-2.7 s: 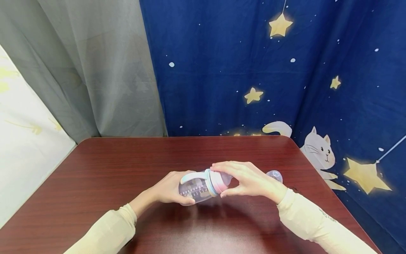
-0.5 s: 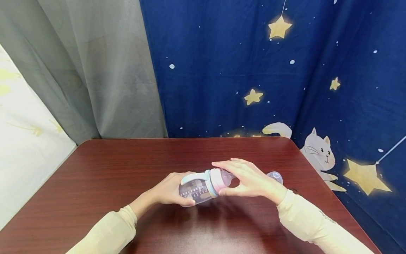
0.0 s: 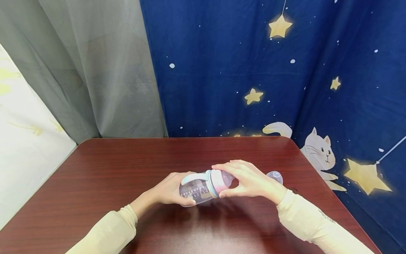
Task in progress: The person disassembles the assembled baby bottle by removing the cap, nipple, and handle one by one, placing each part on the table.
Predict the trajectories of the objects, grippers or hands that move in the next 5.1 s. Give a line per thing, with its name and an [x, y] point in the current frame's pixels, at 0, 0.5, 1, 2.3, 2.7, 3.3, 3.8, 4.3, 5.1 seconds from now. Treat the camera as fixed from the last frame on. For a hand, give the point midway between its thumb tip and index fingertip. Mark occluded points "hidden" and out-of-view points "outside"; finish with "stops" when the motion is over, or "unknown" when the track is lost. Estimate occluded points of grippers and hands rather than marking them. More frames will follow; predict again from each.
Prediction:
pink nipple collar with straw: [221, 180] [222, 181] [222, 181] [224, 178] [227, 175] [230, 169] [232, 165] [236, 160] [242, 151]
right hand: [213, 182] [213, 183] [213, 184] [216, 181] [218, 178] [222, 173] [224, 169] [227, 164] [234, 154]

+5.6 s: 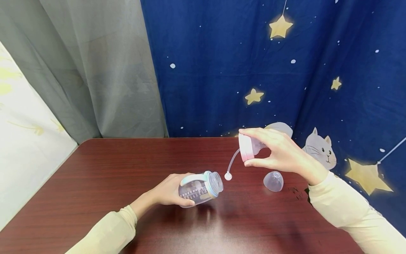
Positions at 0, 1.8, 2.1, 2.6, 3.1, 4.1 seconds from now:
pink nipple collar with straw: [249, 147] [272, 141] [274, 142] [278, 147] [278, 152] [276, 163]
right hand: [240, 149] [263, 145] [266, 145] [268, 150] [270, 155] [269, 166]

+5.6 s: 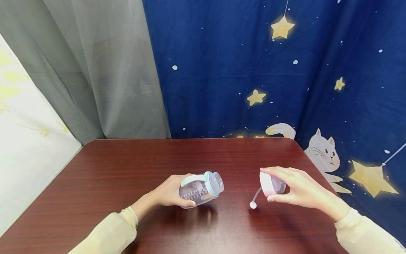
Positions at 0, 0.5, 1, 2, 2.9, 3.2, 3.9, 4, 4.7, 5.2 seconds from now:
pink nipple collar with straw: [271, 183] [270, 188] [270, 194] [270, 206] [271, 212] [271, 214] [271, 217] stops
right hand: [262, 186] [262, 192] [262, 196] [263, 208] [264, 214] [265, 217] [263, 221] stops

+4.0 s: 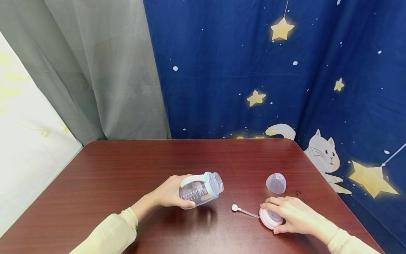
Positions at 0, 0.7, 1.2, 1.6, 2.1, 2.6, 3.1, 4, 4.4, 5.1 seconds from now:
right hand: [263, 221] [262, 220] [262, 219] [259, 208] [246, 195] [235, 195] [226, 197] [219, 199] stops

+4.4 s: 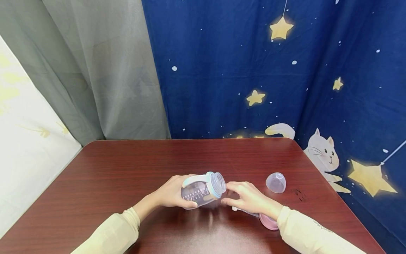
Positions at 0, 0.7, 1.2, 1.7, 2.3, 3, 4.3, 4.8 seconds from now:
light blue bottle handle ring: [209, 182] [209, 183] [209, 183] [209, 183] [211, 182] [216, 180] [226, 171] [229, 164]
right hand: [218, 199] [218, 198] [217, 195] [218, 195] [219, 192] [225, 190] [235, 181] [237, 175]

